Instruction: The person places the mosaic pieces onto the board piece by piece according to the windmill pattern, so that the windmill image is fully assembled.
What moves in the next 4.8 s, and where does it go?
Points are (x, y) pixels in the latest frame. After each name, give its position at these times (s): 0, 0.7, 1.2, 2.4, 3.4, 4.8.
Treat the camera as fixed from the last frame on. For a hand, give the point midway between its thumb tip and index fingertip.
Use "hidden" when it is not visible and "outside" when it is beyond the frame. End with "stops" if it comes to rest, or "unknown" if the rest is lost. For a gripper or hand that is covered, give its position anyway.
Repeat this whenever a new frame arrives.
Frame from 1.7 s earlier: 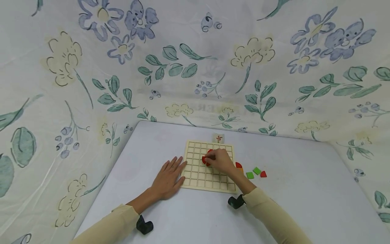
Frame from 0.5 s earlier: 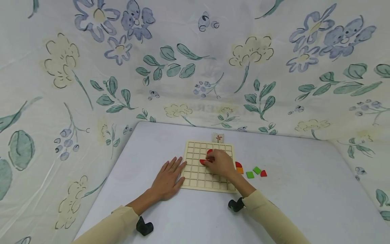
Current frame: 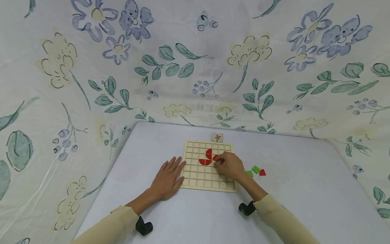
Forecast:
red quarter-circle mosaic piece: (238, 164) (238, 164) (237, 164) (238, 164) (219, 162) (215, 163)
right hand: (211, 164) (228, 161) (234, 164) (234, 166) (216, 162) (214, 163)

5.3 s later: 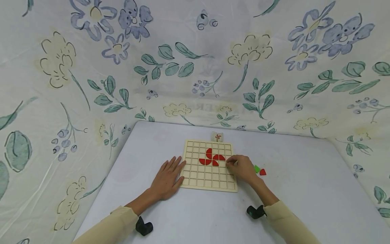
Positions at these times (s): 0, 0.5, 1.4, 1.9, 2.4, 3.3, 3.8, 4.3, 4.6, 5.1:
red quarter-circle mosaic piece: (263, 172) (264, 171) (265, 170) (266, 172) (259, 166) (224, 163) (216, 168) stops
right hand: (223, 164) (236, 165) (259, 172) (259, 173) (252, 167) (219, 165) (213, 167) (213, 168) (213, 169) (219, 169)

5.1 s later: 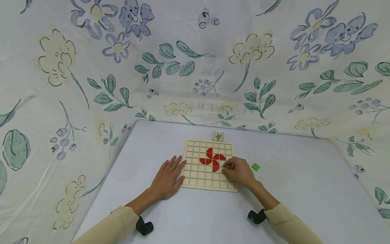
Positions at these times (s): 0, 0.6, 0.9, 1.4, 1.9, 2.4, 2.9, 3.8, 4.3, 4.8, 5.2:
green square mosaic piece: (250, 173) (251, 173) (251, 172) (253, 174) (253, 175) (253, 176) (231, 169) (210, 168) stops
right hand: (219, 169) (233, 170) (239, 173) (248, 175) (250, 178) (249, 177) (227, 171) (207, 169) (205, 169) (205, 170) (212, 169)

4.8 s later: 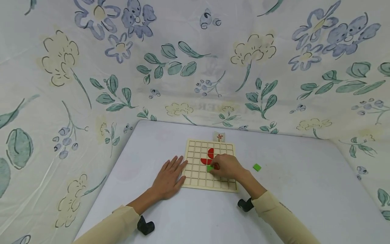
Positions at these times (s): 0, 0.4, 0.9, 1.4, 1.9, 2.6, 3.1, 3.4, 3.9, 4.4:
orange square mosaic piece: hidden hidden hidden (241, 171) (241, 172) (230, 170) (212, 175) (209, 176) stops
right hand: (207, 170) (213, 169) (227, 169) (236, 171) (238, 173) (226, 171) (208, 176) (204, 177) (203, 177) (206, 178)

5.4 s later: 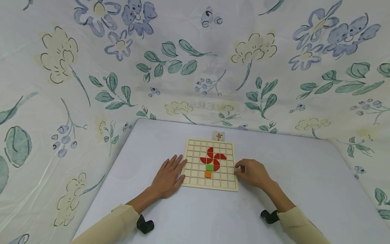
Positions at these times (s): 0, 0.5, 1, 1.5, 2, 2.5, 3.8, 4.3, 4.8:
green square mosaic piece: (256, 167) (256, 167) (257, 166) (256, 169) (253, 169) (241, 168) (209, 181) stops
right hand: (232, 171) (247, 169) (252, 168) (252, 170) (249, 170) (236, 170) (203, 182) stops

